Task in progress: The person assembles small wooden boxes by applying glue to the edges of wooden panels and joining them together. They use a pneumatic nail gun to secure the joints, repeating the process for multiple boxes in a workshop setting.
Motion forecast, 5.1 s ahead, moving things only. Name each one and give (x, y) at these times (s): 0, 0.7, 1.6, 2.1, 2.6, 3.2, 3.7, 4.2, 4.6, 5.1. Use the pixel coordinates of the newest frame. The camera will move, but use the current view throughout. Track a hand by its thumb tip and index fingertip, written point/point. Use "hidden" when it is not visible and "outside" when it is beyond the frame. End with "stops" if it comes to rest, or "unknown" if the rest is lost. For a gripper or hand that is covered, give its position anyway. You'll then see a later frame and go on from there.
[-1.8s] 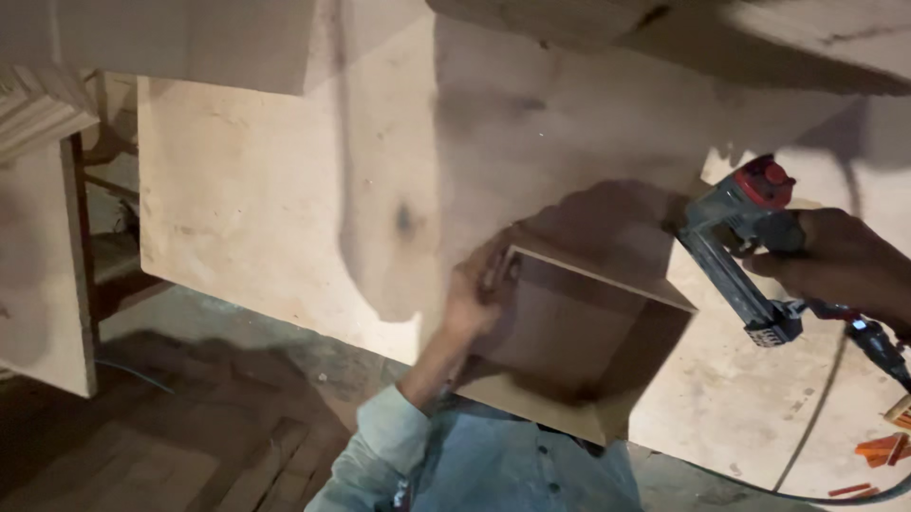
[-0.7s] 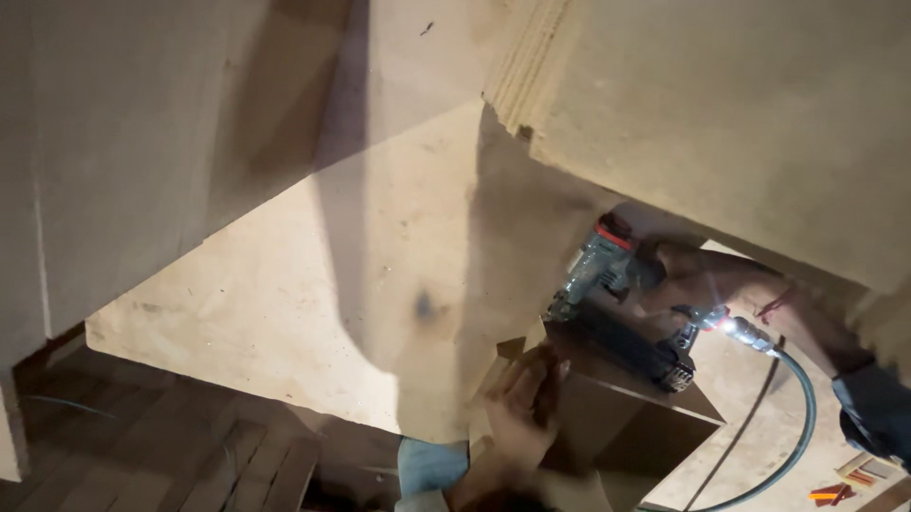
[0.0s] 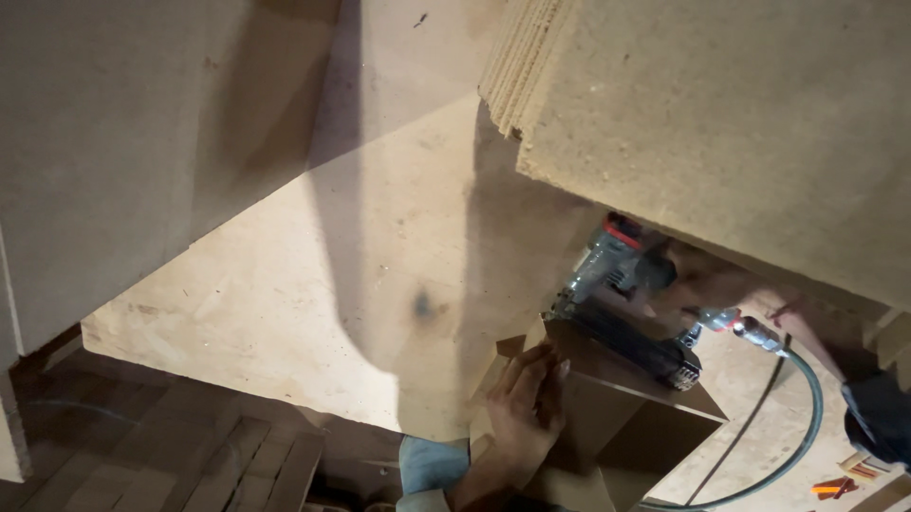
grey and red pneumatic nail gun: (621, 293) (639, 306) (652, 321) (637, 294) (457, 340) (473, 323) (472, 321) (478, 323) (480, 323) (478, 337)
open wooden box frame: (615, 415) (610, 418) (603, 423) (601, 416) (588, 416) stops
left hand: (560, 366)/(553, 355) (554, 393)/(556, 366) (531, 377)/(529, 361) (521, 351)/(515, 331) (429, 289)/(463, 276) (453, 275)/(501, 272) (454, 278)/(500, 274) (449, 282)/(492, 280) (448, 284)/(488, 284) (449, 290)/(482, 296)
right hand: (653, 308)/(663, 293) (671, 334)/(654, 292) (684, 354)/(688, 336) (656, 321)/(631, 330) (393, 337)/(486, 314) (420, 320)/(500, 305) (417, 324)/(500, 307) (419, 331)/(494, 316) (422, 336)/(491, 321) (415, 352)/(496, 342)

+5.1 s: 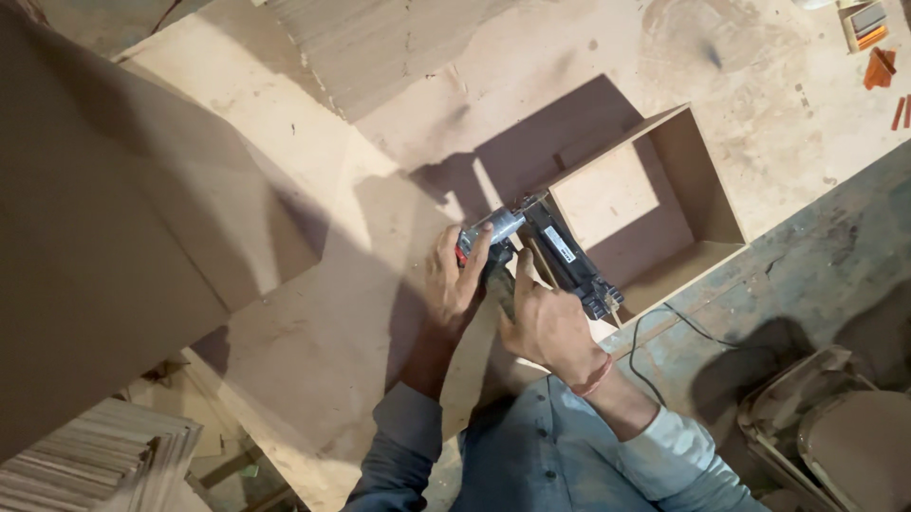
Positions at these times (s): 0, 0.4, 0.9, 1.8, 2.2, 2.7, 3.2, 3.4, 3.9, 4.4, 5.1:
grey and red pneumatic nail gun: (521, 253) (521, 253) (626, 315) (607, 394) (578, 352) (571, 341) (573, 342) (571, 342) (573, 342) (578, 344) (605, 371)
open wooden box frame: (643, 213) (643, 213) (635, 205) (613, 206) (599, 212) (593, 213) (598, 216) (595, 213) (596, 211) (606, 213) (633, 240)
left hand: (479, 254)/(488, 224) (475, 254)/(486, 224) (550, 331)/(564, 288) (549, 290)/(604, 286) (565, 272)/(603, 275) (551, 275)/(596, 273) (550, 272)/(607, 273) (550, 266)/(606, 262) (551, 269)/(601, 261) (562, 272)/(602, 266) (582, 268)/(603, 241)
right hand: (500, 307)/(532, 242) (502, 309)/(531, 251) (608, 393)/(659, 315) (598, 414)/(601, 411) (573, 352)/(562, 348) (557, 349)/(556, 337) (556, 358)/(559, 341) (555, 359)/(559, 340) (555, 361)/(562, 345) (560, 367)/(565, 347) (597, 399)/(598, 360)

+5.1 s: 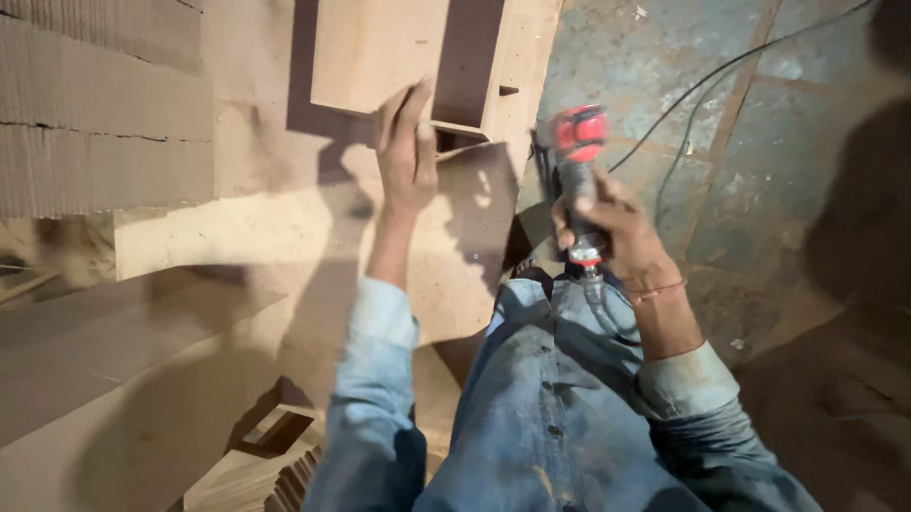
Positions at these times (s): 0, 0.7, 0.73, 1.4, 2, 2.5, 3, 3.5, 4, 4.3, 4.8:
grey and red pneumatic nail gun: (572, 174) (501, 194) (500, 193) (498, 192) (497, 195) (494, 198) (495, 199) (507, 217) outside outside outside
open wooden box frame: (408, 60) (405, 73) (405, 73) (405, 73) (405, 73) (405, 73) (405, 73) (405, 73) (413, 21) (433, 41) (432, 14)
left hand: (432, 120)/(434, 78) (484, 180)/(462, 170) (484, 180)/(463, 172) (485, 183)/(465, 177) (485, 184)/(464, 182) (483, 186)/(462, 178) (481, 186)/(461, 180) (460, 194)/(463, 205) (452, 142)/(420, 149) (480, 151)/(441, 175) (464, 139)/(455, 142)
right hand: (578, 206)/(565, 169) (504, 252)/(511, 198) (503, 251)/(510, 198) (501, 255)/(509, 203) (502, 260)/(512, 204) (499, 260)/(510, 199) (502, 260)/(510, 204) (523, 272)/(528, 204) outside outside outside

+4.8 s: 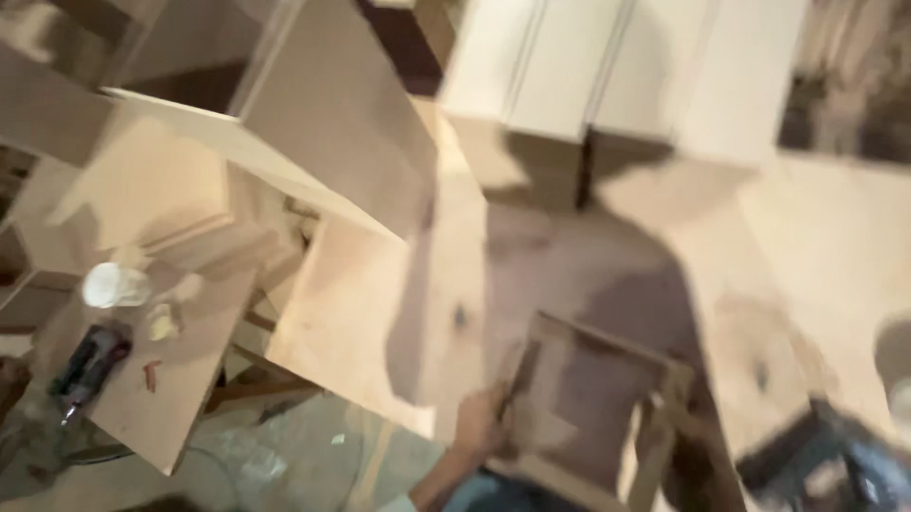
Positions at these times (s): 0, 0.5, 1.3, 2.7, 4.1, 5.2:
open wooden box frame: (591, 415) (390, 192) outside (246, 4) (246, 4) hidden
small rectangular wooden panel: hidden hidden hidden (788, 54) (571, 358) (655, 500)
small rectangular wooden panel: hidden hidden hidden hidden (564, 358) (648, 497)
left hand: (515, 399)/(514, 390) (313, 280)/(255, 211) (164, 62)/(201, 54) (253, 249)/(247, 224) (570, 416)/(601, 393) outside/(648, 473)
right hand: (645, 371)/(665, 335) (544, 126)/(569, 55) outside (751, 76)/(820, 58) (558, 467)/(565, 442) (696, 498)/(700, 457)

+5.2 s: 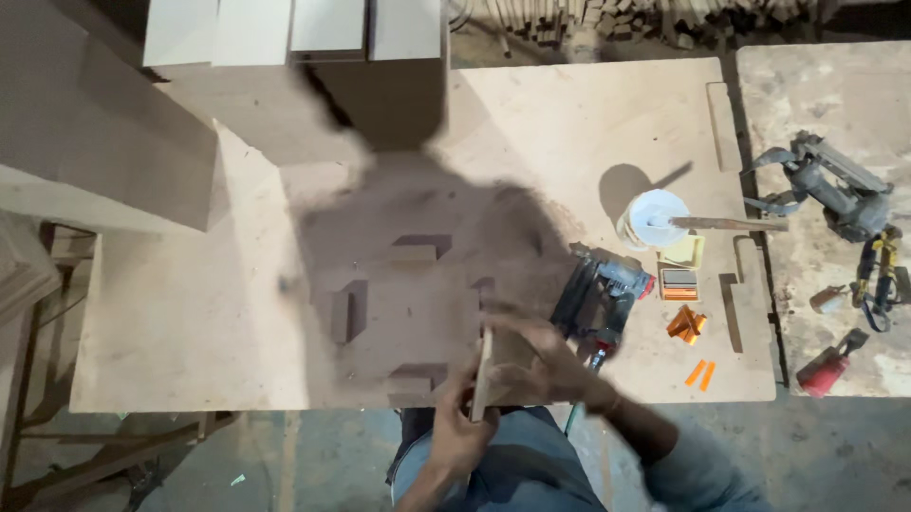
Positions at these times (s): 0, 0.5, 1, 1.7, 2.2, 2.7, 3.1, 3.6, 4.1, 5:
small rectangular wooden panel: (487, 370) (449, 328) (446, 323) (433, 334) (378, 364) (336, 368) (317, 378) (308, 385) (267, 352) (302, 347)
small rectangular wooden panel: (481, 370) (446, 330) (443, 326) (428, 336) (373, 365) (332, 370) (313, 377) (304, 384) (268, 355) (303, 350)
flat glue spreader stick: (719, 223) hidden hidden (468, 328) (390, 355) (352, 464) (390, 376) (405, 325) (398, 377) (393, 391)
left hand: (492, 409)/(483, 354) (458, 373)/(435, 328) (463, 367)/(440, 326) (442, 383)/(438, 335) (393, 411)/(390, 359) (355, 411)/(325, 346) (322, 418)/(310, 357) (314, 429)/(320, 362) (251, 367)/(259, 305) (259, 357)/(284, 296)

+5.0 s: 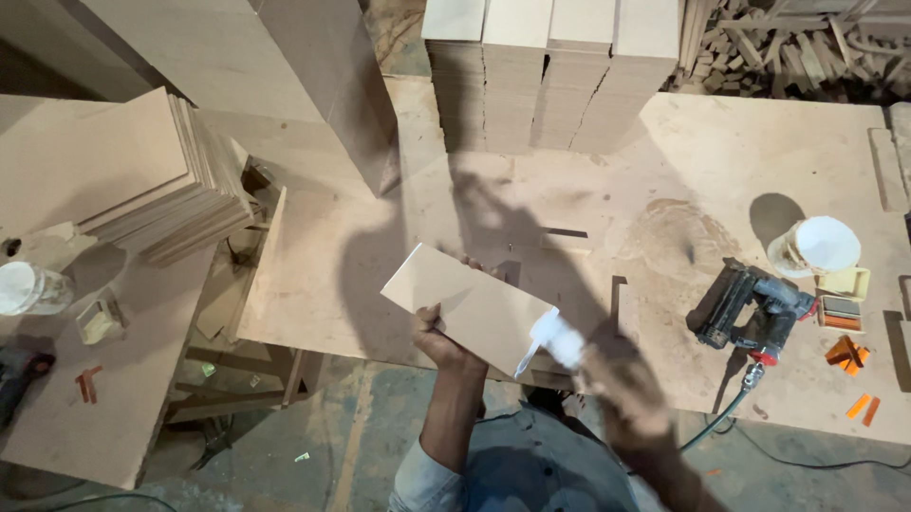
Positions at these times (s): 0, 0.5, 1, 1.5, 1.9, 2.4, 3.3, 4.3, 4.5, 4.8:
small rectangular wooden panel: (470, 309) (551, 304) (549, 333) (507, 303) (504, 304) (506, 302) (600, 315) (603, 281) stops
small rectangular wooden panel: (470, 311) (549, 306) (547, 335) (506, 305) (503, 307) (505, 305) (529, 317) (412, 275) (449, 281) (513, 305)
flat glue spreader stick: (576, 356) (612, 302) (632, 273) (567, 395) (559, 424) (596, 373) (884, 259) stops
left hand: (435, 310)/(455, 261) (580, 344)/(529, 282) (527, 345)/(534, 327) (494, 307)/(507, 299) (490, 313)/(500, 303) (492, 312)/(505, 302) (569, 355)/(560, 354) (381, 303)/(417, 275) (436, 302)/(454, 300) (516, 326)/(508, 290)
right hand: (602, 385)/(585, 361) (564, 331)/(614, 297) (626, 305)/(629, 282) (590, 419)/(580, 388) (586, 428)/(572, 409) (616, 406)/(606, 379) (636, 311)/(621, 299) (636, 291)/(676, 269) (647, 155)/(679, 123) (568, 25)/outside

